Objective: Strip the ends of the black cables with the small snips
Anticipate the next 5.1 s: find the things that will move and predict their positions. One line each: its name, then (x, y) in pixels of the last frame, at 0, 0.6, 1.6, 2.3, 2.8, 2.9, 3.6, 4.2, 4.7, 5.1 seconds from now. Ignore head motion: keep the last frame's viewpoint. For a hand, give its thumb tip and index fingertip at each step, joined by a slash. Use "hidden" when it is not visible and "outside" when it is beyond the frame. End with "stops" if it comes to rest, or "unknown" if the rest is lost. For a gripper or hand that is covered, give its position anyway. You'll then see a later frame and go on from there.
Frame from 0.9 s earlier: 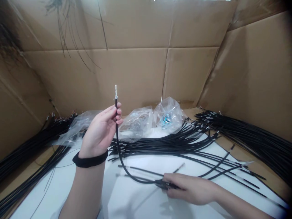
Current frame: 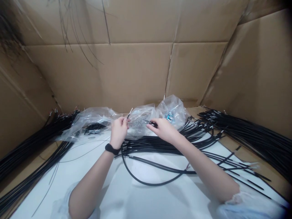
small black snips: (152, 123) (140, 121) (137, 124) (147, 117) (145, 120) (143, 121) (142, 123) stops
black cable: (153, 185) (154, 191) (155, 192) (155, 188) (156, 191) (156, 191) (156, 195) stops
left hand: (127, 119)/(130, 122) (130, 124)/(131, 128) (130, 126)/(131, 130) (134, 124)/(135, 128) (133, 125)/(132, 127) (133, 126)/(132, 128) (133, 128)/(132, 129) stops
right hand: (148, 125)/(152, 128) (139, 123)/(143, 125) (136, 126)/(139, 127) (145, 120)/(150, 123) (144, 122)/(151, 125) (143, 124)/(149, 126) (141, 125)/(146, 127) (138, 125)/(141, 126) stops

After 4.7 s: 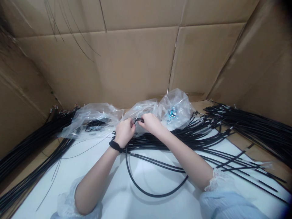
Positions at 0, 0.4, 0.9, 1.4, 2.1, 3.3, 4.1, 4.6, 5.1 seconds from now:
small black snips: (141, 120) (141, 120) (139, 120) (146, 113) (143, 116) (145, 113) (143, 120) stops
black cable: (157, 196) (157, 194) (158, 195) (157, 190) (158, 194) (157, 193) (159, 201) (160, 202) (160, 203)
right hand: (139, 122)/(143, 122) (140, 123)/(143, 123) (141, 122)/(143, 124) (144, 115)/(150, 118) (141, 119)/(144, 121) (144, 115)/(148, 118) (142, 123)/(146, 124) stops

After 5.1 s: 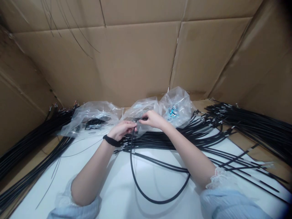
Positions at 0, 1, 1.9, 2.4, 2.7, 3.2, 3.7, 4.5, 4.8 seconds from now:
small black snips: (143, 119) (145, 115) (145, 114) (142, 119) (144, 107) (151, 102) (153, 97) (145, 110) (145, 110)
black cable: (159, 203) (157, 198) (158, 198) (158, 198) (158, 192) (159, 192) (162, 194) (164, 206) (164, 207)
left hand: (138, 125)/(136, 128) (138, 124)/(135, 128) (136, 125)/(133, 129) (134, 125)/(132, 128) (134, 120)/(133, 126) (136, 115)/(140, 121) (139, 119)/(138, 118) (137, 122)/(135, 124) (138, 123)/(135, 126)
right hand: (140, 121)/(146, 123) (141, 118)/(147, 120) (141, 117)/(146, 120) (139, 121)/(143, 123) (140, 110)/(143, 113) (141, 104)/(143, 103) (143, 104)/(143, 104) (139, 112)/(139, 114) (140, 113)/(145, 118)

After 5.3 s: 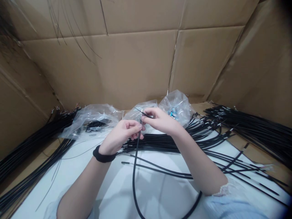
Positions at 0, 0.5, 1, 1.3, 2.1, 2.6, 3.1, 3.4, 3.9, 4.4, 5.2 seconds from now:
small black snips: (145, 114) (148, 106) (143, 114) (142, 115) (146, 115) (142, 120) (140, 125) (146, 113) (149, 116) (144, 117) (142, 118)
black cable: (142, 216) (154, 216) (152, 215) (149, 211) (145, 215) (127, 210) (120, 207) (119, 207) (121, 212) (123, 210) (133, 209)
left hand: (145, 127)/(143, 134) (140, 123)/(139, 129) (141, 124)/(137, 132) (141, 124)/(137, 131) (133, 122)/(135, 124) (133, 125)/(133, 129) (132, 129)/(132, 133) (135, 126)/(135, 132) (137, 123)/(129, 127) (138, 124)/(132, 128) (136, 124)/(134, 130)
right hand: (142, 119)/(146, 123) (143, 110)/(143, 118) (140, 117)/(144, 122) (143, 120)/(145, 122) (143, 117)/(153, 121) (139, 121)/(145, 125) (138, 127)/(144, 130) (141, 114)/(151, 120) (142, 119)/(152, 122) (140, 119)/(149, 122) (139, 121)/(146, 123)

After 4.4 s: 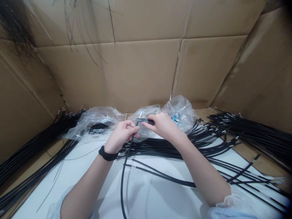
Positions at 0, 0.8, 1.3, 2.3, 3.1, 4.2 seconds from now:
small black snips: (147, 121) (145, 122) (143, 124) (152, 111) (158, 111) (178, 114)
black cable: (125, 215) (134, 215) (133, 215) (133, 215) (131, 215) (127, 182)
left hand: (142, 128)/(135, 132) (139, 128)/(136, 133) (138, 129)/(136, 134) (142, 125)/(143, 132) (147, 129)/(146, 138) (145, 130)/(140, 136)
right hand: (143, 123)/(152, 126) (142, 125)/(148, 127) (140, 125)/(147, 129) (144, 116)/(142, 115) (148, 115)/(154, 120) (177, 118)/(179, 119)

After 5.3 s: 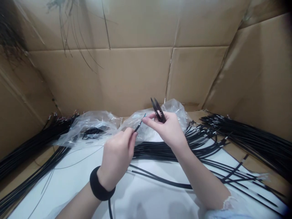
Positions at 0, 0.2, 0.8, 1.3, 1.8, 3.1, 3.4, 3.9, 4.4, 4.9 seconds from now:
small black snips: (158, 111) (158, 110) (158, 111) (159, 109) (156, 110) (157, 113) (155, 115) (151, 121) (153, 119) (149, 124)
black cable: (111, 214) (108, 214) (105, 215) (109, 215) (108, 213) (104, 213) (99, 215) outside outside outside
left hand: (135, 136)/(133, 140) (135, 137)/(134, 137) (133, 135)/(131, 138) (135, 138)/(135, 140) (141, 139)/(138, 151) (143, 138)/(141, 150) (140, 134)/(139, 145) (138, 133)/(138, 142) (136, 130)/(137, 138) (139, 133)/(137, 142)
right hand: (142, 121)/(147, 122) (142, 118)/(147, 120) (142, 118)/(144, 119) (145, 118)/(142, 120) (146, 118)/(140, 123) (143, 122)/(141, 121) (141, 125)/(137, 123) (142, 124)/(134, 120) (148, 120)/(152, 126) (143, 128)/(146, 130)

